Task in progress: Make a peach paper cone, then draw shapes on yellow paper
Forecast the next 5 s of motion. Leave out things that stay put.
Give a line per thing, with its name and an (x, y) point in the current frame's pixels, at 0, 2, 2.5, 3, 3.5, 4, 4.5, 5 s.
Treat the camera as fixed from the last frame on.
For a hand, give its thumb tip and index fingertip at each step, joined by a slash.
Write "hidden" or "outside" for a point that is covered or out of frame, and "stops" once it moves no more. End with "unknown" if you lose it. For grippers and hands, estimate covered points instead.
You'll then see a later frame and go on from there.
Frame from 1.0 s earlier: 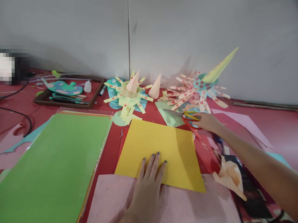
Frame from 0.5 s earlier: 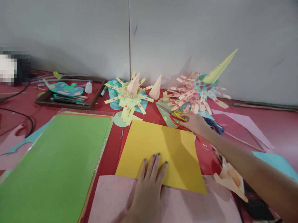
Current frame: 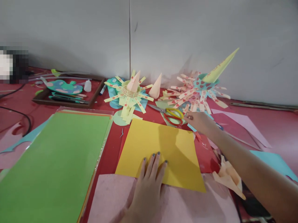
yellow paper sheet: (161, 154) (179, 149) (195, 116) (172, 126) (172, 125) (172, 120) (177, 118) (165, 117)
left hand: (163, 180)/(167, 163) (173, 184)/(178, 177) (157, 134)/(147, 124) (158, 137)/(157, 141) (158, 141)/(156, 141) (156, 139)/(153, 138) (160, 134)/(157, 142) (156, 134)/(153, 136)

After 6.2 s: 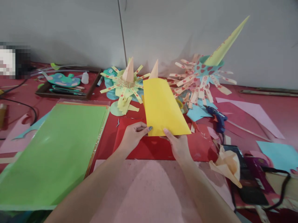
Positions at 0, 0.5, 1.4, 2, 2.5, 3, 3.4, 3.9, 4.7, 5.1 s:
right hand: (165, 129)/(169, 119) (162, 130)/(165, 124) stops

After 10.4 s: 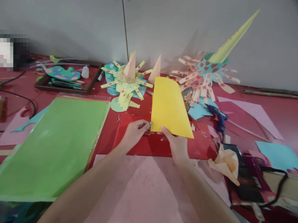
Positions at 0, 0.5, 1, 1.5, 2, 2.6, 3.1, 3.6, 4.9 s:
yellow paper sheet: (169, 108) (170, 109) (171, 108) (171, 109) (171, 108) (173, 113) (173, 104) (172, 96) (177, 109)
left hand: (152, 123)/(152, 127) (153, 125)/(153, 128) (154, 126)/(153, 128) (152, 125)/(153, 128) (153, 126)/(153, 128) (160, 130)/(157, 134) (157, 126)/(153, 131) (155, 124)/(152, 129) (154, 129)/(150, 133)
right hand: (163, 127)/(166, 121) (163, 127)/(167, 120) (164, 126)/(167, 120) (163, 126)/(167, 120) (164, 126)/(167, 119) (164, 123)/(153, 118) (185, 121)/(184, 114) (193, 119)/(188, 113) (182, 130)/(176, 138)

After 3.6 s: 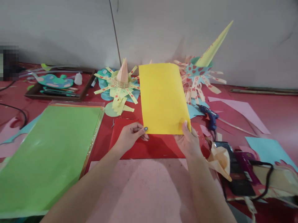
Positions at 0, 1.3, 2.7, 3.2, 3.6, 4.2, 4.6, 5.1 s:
yellow paper sheet: (163, 100) (169, 112) (171, 113) (174, 113) (173, 113) (177, 121) stops
left hand: (148, 128)/(146, 132) (148, 132)/(144, 136) (148, 134)/(145, 138) (148, 134)/(146, 138) (149, 134)/(145, 138) (149, 139)/(147, 142) stops
right hand: (184, 121)/(180, 115) (175, 132)/(170, 139) (182, 122)/(181, 118) (184, 122)/(187, 119) (185, 122)/(186, 120) (179, 128)/(179, 122) (191, 119)/(188, 119) (196, 119)/(196, 118)

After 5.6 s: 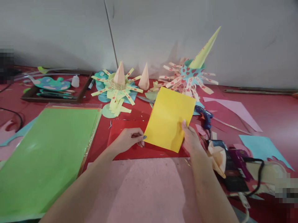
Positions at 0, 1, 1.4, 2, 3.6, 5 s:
yellow paper sheet: (169, 119) (164, 113) (165, 121) (169, 117) (155, 140) (152, 152)
left hand: (145, 136)/(142, 141) (145, 131)/(142, 136) (145, 136)/(141, 140) (144, 135)/(140, 139) (141, 125)/(141, 133) (141, 127)/(135, 135)
right hand: (182, 121)/(175, 121) (177, 122)/(170, 127) (171, 129)/(170, 122) (177, 124)/(174, 120) (168, 127)/(165, 130) (167, 128)/(165, 127)

